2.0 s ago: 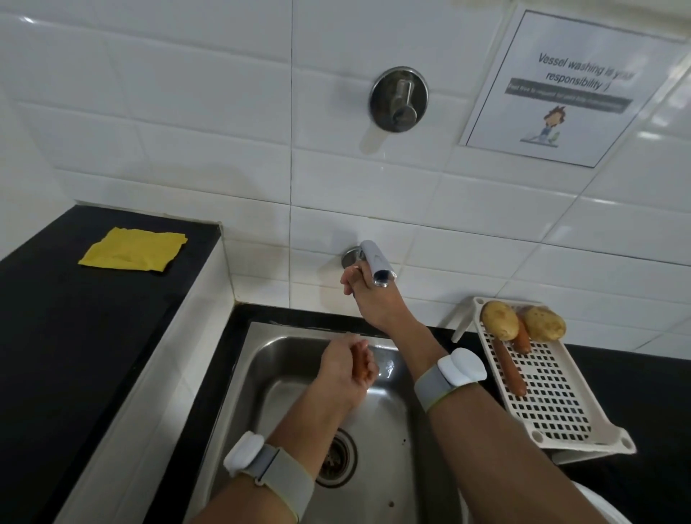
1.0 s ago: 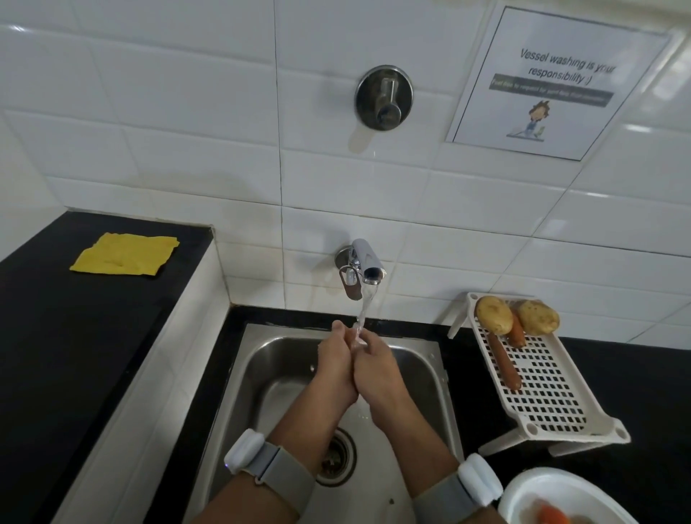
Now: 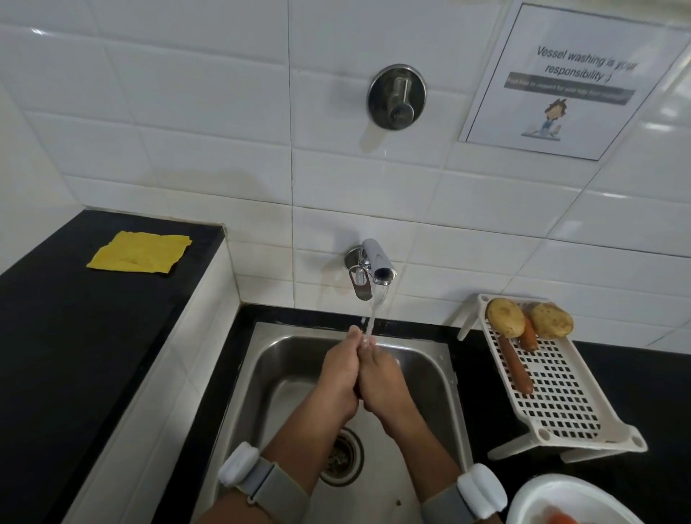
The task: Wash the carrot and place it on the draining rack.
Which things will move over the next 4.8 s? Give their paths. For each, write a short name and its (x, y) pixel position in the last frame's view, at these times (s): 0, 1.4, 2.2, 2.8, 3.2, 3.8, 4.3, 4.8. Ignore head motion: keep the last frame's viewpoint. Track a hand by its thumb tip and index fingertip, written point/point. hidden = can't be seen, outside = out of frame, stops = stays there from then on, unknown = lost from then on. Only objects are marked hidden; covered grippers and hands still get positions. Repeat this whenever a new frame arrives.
orange carrot: hidden (377, 365) (372, 370) (368, 375) hidden hidden hidden (359, 361)
left hand: (359, 328)/(378, 344) (369, 334)/(377, 330) (367, 333)/(376, 337) (356, 326)/(369, 337) (358, 351)/(372, 353) (366, 355)/(381, 355) (356, 350)/(373, 351) (361, 342)/(371, 341)
right hand: (362, 338)/(346, 350) (363, 357)/(372, 370) (363, 351)/(360, 392) (355, 360)/(366, 394) (361, 341)/(346, 349) (370, 341)/(353, 350) (356, 346)/(345, 342) (364, 355)/(359, 355)

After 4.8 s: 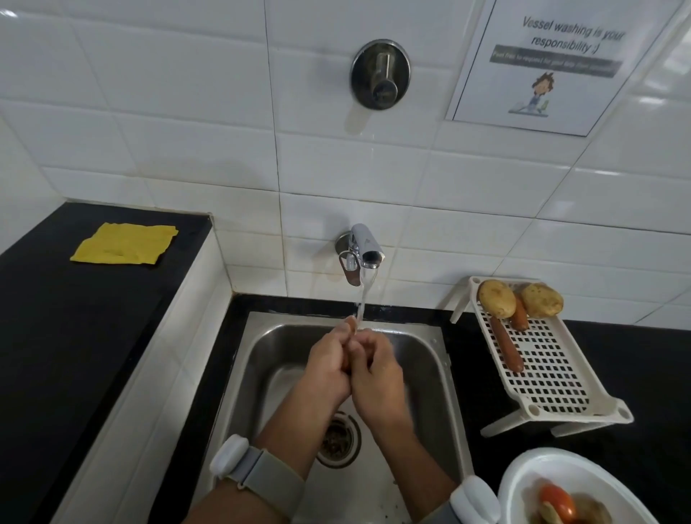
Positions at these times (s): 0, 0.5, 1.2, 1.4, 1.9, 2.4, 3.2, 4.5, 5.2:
orange carrot: (352, 346) (349, 346) (346, 341) (345, 342) hidden hidden (356, 353) (363, 375) (352, 376)
left hand: (354, 327)/(363, 326) (351, 336)/(362, 339) (330, 330)/(354, 336) (327, 327)/(353, 335) (350, 330)/(367, 336) (337, 340)/(354, 368) (346, 314)/(352, 338) (359, 331)/(367, 342) (339, 318)/(359, 349)
right hand: (356, 340)/(351, 340) (342, 334)/(331, 348) (334, 344)/(325, 356) (338, 334)/(329, 351) (350, 324)/(350, 311) (369, 304)/(356, 333) (348, 347)/(352, 367) (367, 352)/(363, 382) (351, 352)/(340, 381)

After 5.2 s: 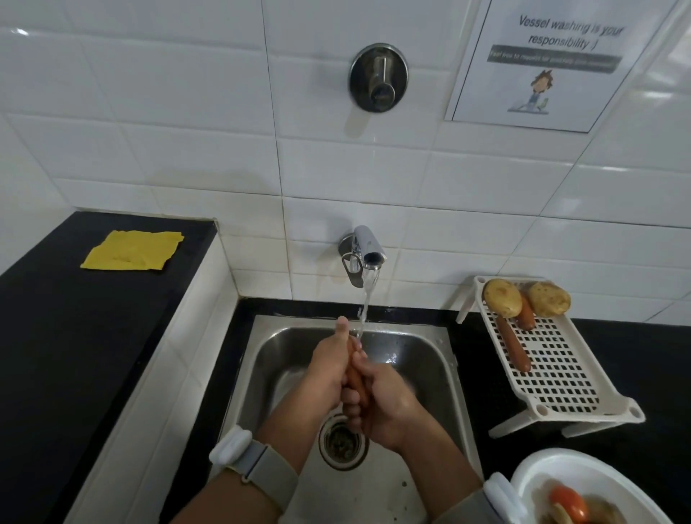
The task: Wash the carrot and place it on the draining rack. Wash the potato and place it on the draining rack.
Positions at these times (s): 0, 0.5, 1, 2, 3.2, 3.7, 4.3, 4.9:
orange carrot: (356, 378) (351, 361) (356, 370) (378, 361) (516, 338) stops
left hand: (343, 320)/(363, 351) (340, 302)/(340, 278) (337, 300)/(347, 248) (365, 370)/(377, 366) (513, 363)/(525, 354) (567, 401)/(595, 372) (572, 514)/(591, 496) outside/(620, 508)
right hand: (355, 354)/(344, 383) (344, 333)/(333, 351) (358, 314)/(340, 346) (376, 367)/(386, 351) (531, 342)/(523, 337) (630, 416)/(622, 408) outside (612, 486)/(605, 483)

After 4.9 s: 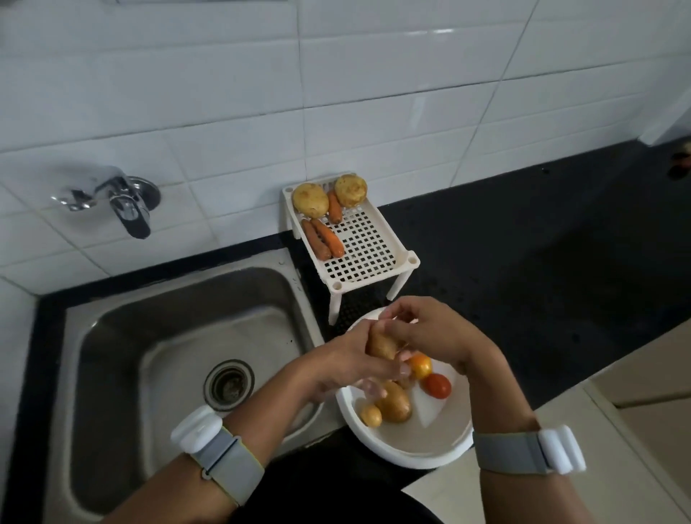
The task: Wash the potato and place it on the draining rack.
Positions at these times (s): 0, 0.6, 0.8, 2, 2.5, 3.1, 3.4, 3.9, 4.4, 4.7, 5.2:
smooth oval potato: (382, 341) (194, 312) (147, 313) (121, 265) (134, 313) (158, 332) (142, 350) (173, 353) (144, 355) (176, 345) (156, 350)
left hand: (409, 375)/(400, 337) (210, 282)/(226, 294) (185, 283)/(192, 287) (139, 249)/(157, 246) (148, 300)/(174, 302) (179, 317)/(196, 318) (183, 323)/(182, 341) (182, 342)/(199, 353) (171, 344)/(172, 370) (179, 335)/(191, 349) (174, 348)/(179, 369)
right hand: (382, 324)/(381, 324) (203, 233)/(196, 226) (135, 203)/(136, 187) (136, 214)/(136, 212) (158, 294)/(147, 317) (177, 315)/(189, 332) (155, 338)/(171, 327) (188, 324)/(192, 355) (166, 343)/(175, 338) (200, 322)/(199, 355) (171, 345)/(178, 343)

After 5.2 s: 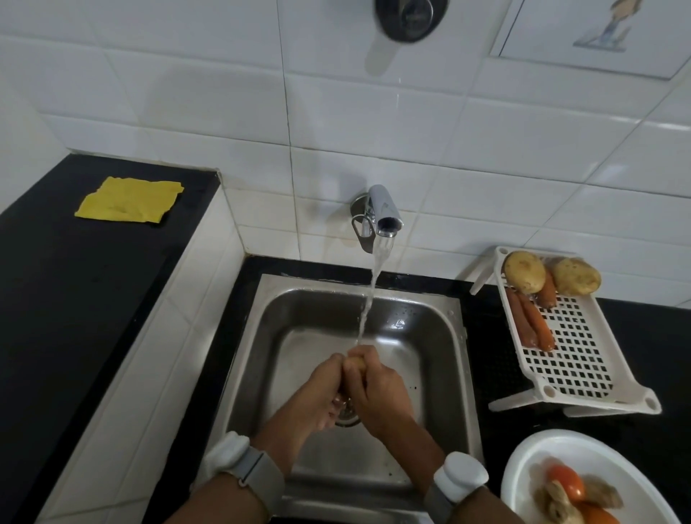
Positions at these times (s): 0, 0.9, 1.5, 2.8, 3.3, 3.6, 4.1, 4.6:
smooth oval potato: (353, 370) (349, 358) (351, 355) (347, 347) (357, 356) (351, 361) (364, 360) (363, 362)
left hand: (345, 360)/(349, 387) (337, 348)/(346, 366) (341, 351)/(348, 362) (342, 328)/(364, 343) (358, 350)/(370, 359) (353, 338)/(366, 352) (377, 343)/(371, 346) (363, 343)/(359, 346)
right hand: (350, 360)/(352, 359) (356, 340)/(339, 354) (344, 351)/(344, 346) (356, 337)/(342, 337) (356, 342)/(358, 333) (358, 354)/(345, 342) (364, 233)/(377, 224) (381, 238)/(380, 239)

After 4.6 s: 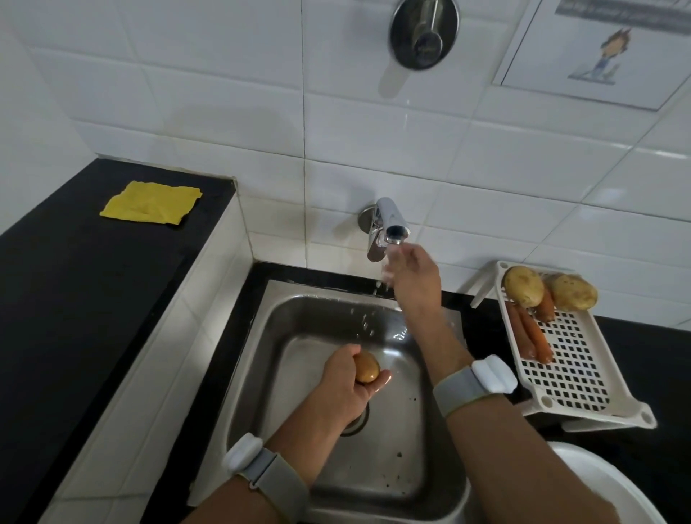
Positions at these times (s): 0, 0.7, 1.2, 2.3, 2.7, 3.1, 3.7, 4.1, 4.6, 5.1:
smooth oval potato: (365, 367) (383, 343) (454, 350) (587, 325) (586, 331) stops
large brown potato: hidden outside outside outside outside outside outside (586, 506) (416, 388) (353, 349)
left hand: (365, 348)/(362, 352) (367, 383)/(368, 357) (439, 364)/(447, 349) (561, 343)/(560, 326) (616, 362)/(620, 343) (618, 473)/(638, 479) (547, 516)/(568, 494) (598, 470)/(594, 489) (431, 359)/(438, 372) (360, 321)/(374, 329)
right hand: (387, 247)/(385, 248) (375, 363)/(381, 322) (444, 363)/(449, 342) (596, 326)/(607, 324) (639, 349)/(641, 347) (635, 469)/(637, 463) outside/(551, 496) (606, 479)/(593, 478) (444, 351)/(437, 351) (377, 234)/(366, 236)

